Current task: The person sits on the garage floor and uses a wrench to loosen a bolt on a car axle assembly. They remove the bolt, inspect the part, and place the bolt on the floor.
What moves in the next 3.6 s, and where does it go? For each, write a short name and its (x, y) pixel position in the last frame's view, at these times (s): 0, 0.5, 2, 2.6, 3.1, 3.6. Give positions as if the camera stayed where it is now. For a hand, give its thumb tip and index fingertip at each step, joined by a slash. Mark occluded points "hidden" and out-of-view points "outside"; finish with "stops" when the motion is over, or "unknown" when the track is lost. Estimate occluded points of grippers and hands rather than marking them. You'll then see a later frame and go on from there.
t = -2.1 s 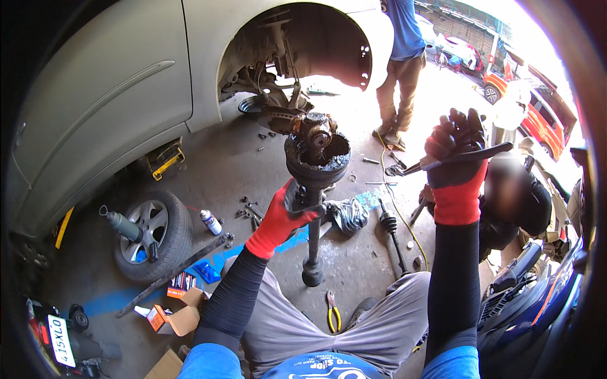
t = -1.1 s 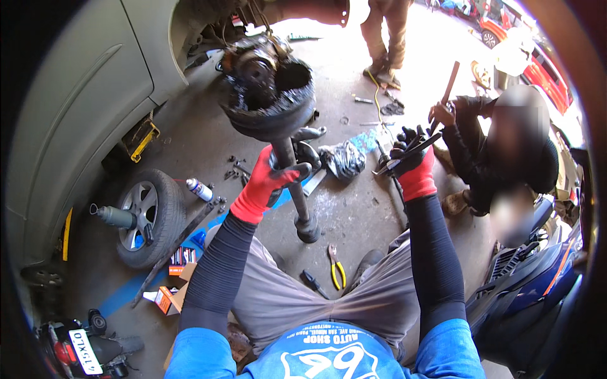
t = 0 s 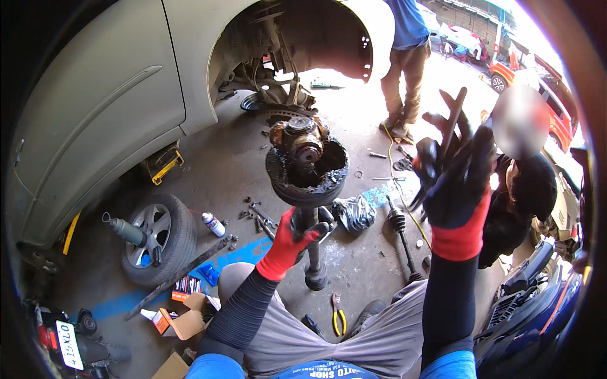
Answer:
greasy CV axle with exposed tripod joint: (310, 216) (322, 208) (301, 226) (310, 220) stops
black snap ring pliers: (446, 147) (376, 72) (380, 78) (377, 82) (372, 84) (379, 89)
left hand: (318, 223)/(321, 205) (327, 218)/(330, 203) (302, 139)/(304, 78) (298, 131)/(300, 102) (310, 115)/(308, 97) (307, 130)/(308, 104)
right hand: (488, 140)/(450, 109) (400, 6)/(376, 1) (395, 37)/(374, 5) (388, 18)/(375, 3) (393, 13)/outside (426, 26)/(414, 4)

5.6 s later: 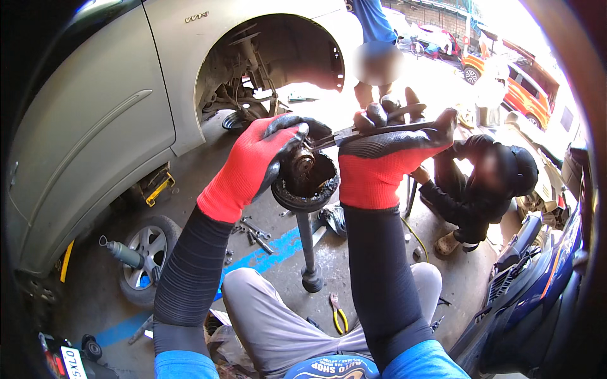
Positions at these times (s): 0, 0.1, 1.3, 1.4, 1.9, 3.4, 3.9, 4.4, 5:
greasy CV axle with exposed tripod joint: (303, 222) (301, 225) (309, 223) (306, 224) (309, 218) (301, 215) (319, 218) (293, 218) (256, 232)
black snap ring pliers: (365, 132) (362, 134) (361, 124) (359, 121) (359, 113) (356, 106) (398, 196) (370, 255) (356, 266)
left hand: (289, 148)/(300, 125) (287, 147)/(298, 125) (287, 145)/(300, 119) (287, 145)/(298, 118) (278, 143)/(291, 114) (278, 141)/(288, 112) (258, 134)/(281, 111) (244, 137)/(254, 108) (198, 122)/(225, 107)
right hand: (457, 113)/(405, 84) (452, 118)/(403, 92) (455, 94)/(403, 79) (455, 94)/(400, 76) (445, 83)/(388, 69) (431, 76)/(383, 74) (441, 173)/(409, 168) (391, 247)/(375, 247) (368, 271)/(363, 276)

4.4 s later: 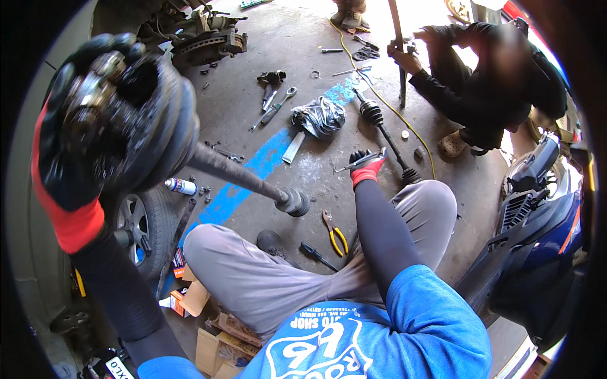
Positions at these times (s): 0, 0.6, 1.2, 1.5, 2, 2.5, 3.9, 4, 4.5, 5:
greasy CV axle with exposed tripod joint: (211, 161) (189, 185) (188, 185) (216, 168) (223, 166) (265, 145) (289, 206) (289, 206) (296, 200) (296, 200)
black snap ring pliers: (361, 161) (349, 174) stops
left hand: (64, 117)/(81, 60) (32, 138)/(63, 84) (80, 102)/(83, 59) (43, 132)/(91, 77) (85, 187)/(111, 119) (110, 199)/(123, 161) (110, 206)/(128, 177) (110, 205)/(127, 176) (113, 182)/(129, 159) (167, 160)/(186, 153)
right hand: (387, 148)/(367, 150) (364, 176)/(359, 181) (275, 202)/(259, 151) (260, 207)/(248, 167) (265, 196)/(257, 166) (273, 181)/(285, 182) (318, 211)/(324, 204) (318, 210)/(324, 204) (371, 82)/(373, 71) (421, 222)/(431, 215)

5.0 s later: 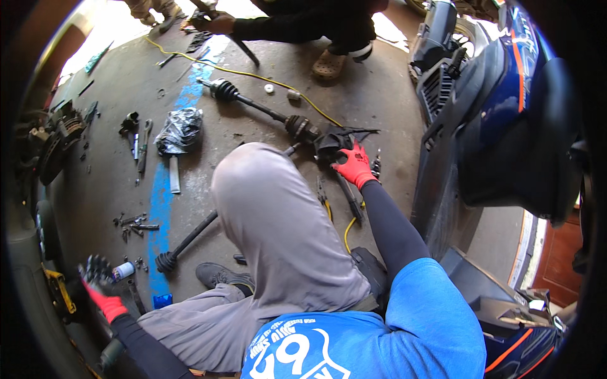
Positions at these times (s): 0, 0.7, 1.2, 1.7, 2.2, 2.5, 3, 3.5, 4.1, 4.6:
dark gray rag: (337, 142) (107, 210) (127, 248) (154, 206) (140, 209) (153, 199) (139, 214) (154, 164) (142, 200) (138, 242)
left hand: (81, 270)/(90, 253) (91, 291)/(92, 235) (104, 285)/(105, 235) (88, 294)/(86, 232) (91, 275)/(97, 209) (95, 279)/(103, 215) (104, 262)/(123, 205) (94, 270)/(99, 217) (101, 264)/(110, 212) (136, 235)/(110, 230)
right hand: (337, 163)/(345, 149) (102, 201)/(84, 165) (131, 262)/(120, 248) (146, 189)/(140, 183) (142, 209)/(138, 196) (148, 173)/(142, 167) (140, 218)/(133, 204) (153, 151)/(147, 141) (135, 187)/(128, 170) (112, 223)/(118, 224)

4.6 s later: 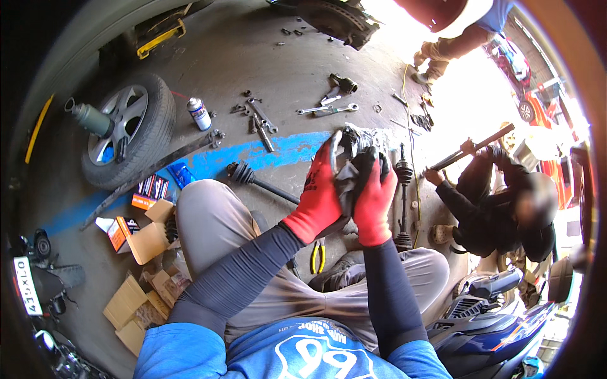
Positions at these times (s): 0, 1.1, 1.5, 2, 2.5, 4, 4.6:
dark gray rag: (349, 185) (352, 195) (369, 198) (373, 189) (375, 194) (389, 204) (358, 222)
left hand: (352, 180)/(338, 139) (350, 192)/(344, 152) (360, 193)/(354, 155) (346, 177)/(346, 154) (355, 178)/(348, 154) (339, 176)/(339, 173) (351, 206)/(348, 193)
right hand: (369, 157)/(361, 159) (361, 182)/(362, 187) (376, 177)/(373, 185) (381, 175)/(374, 169) (387, 184)/(381, 172) (403, 181)/(391, 178) (363, 197)/(361, 200)

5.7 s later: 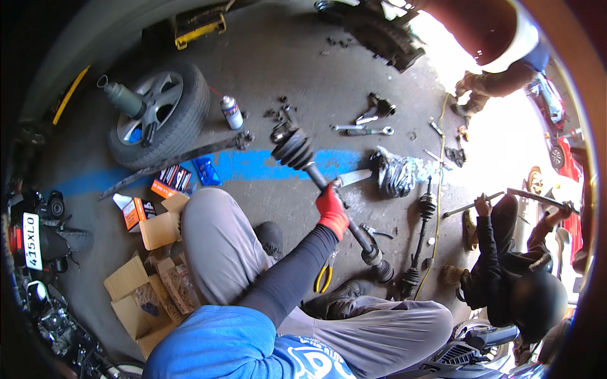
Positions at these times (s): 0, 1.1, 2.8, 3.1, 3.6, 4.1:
greasy CV axle with exposed tripod joint: (328, 192) (347, 130) (278, 148) (273, 139) (314, 127) (345, 136)
left hand: (333, 177)/(334, 188) (369, 147)/(349, 159) (244, 77)/(241, 102) (248, 82)/(244, 109) (321, 115)/(323, 125) (349, 131)/(345, 144)
right hand: (433, 316)/(438, 315) (518, 304)/(530, 279) (371, 326)/(370, 329) (413, 300)/(413, 298) (453, 211)/(466, 202) (464, 207)/(475, 194)

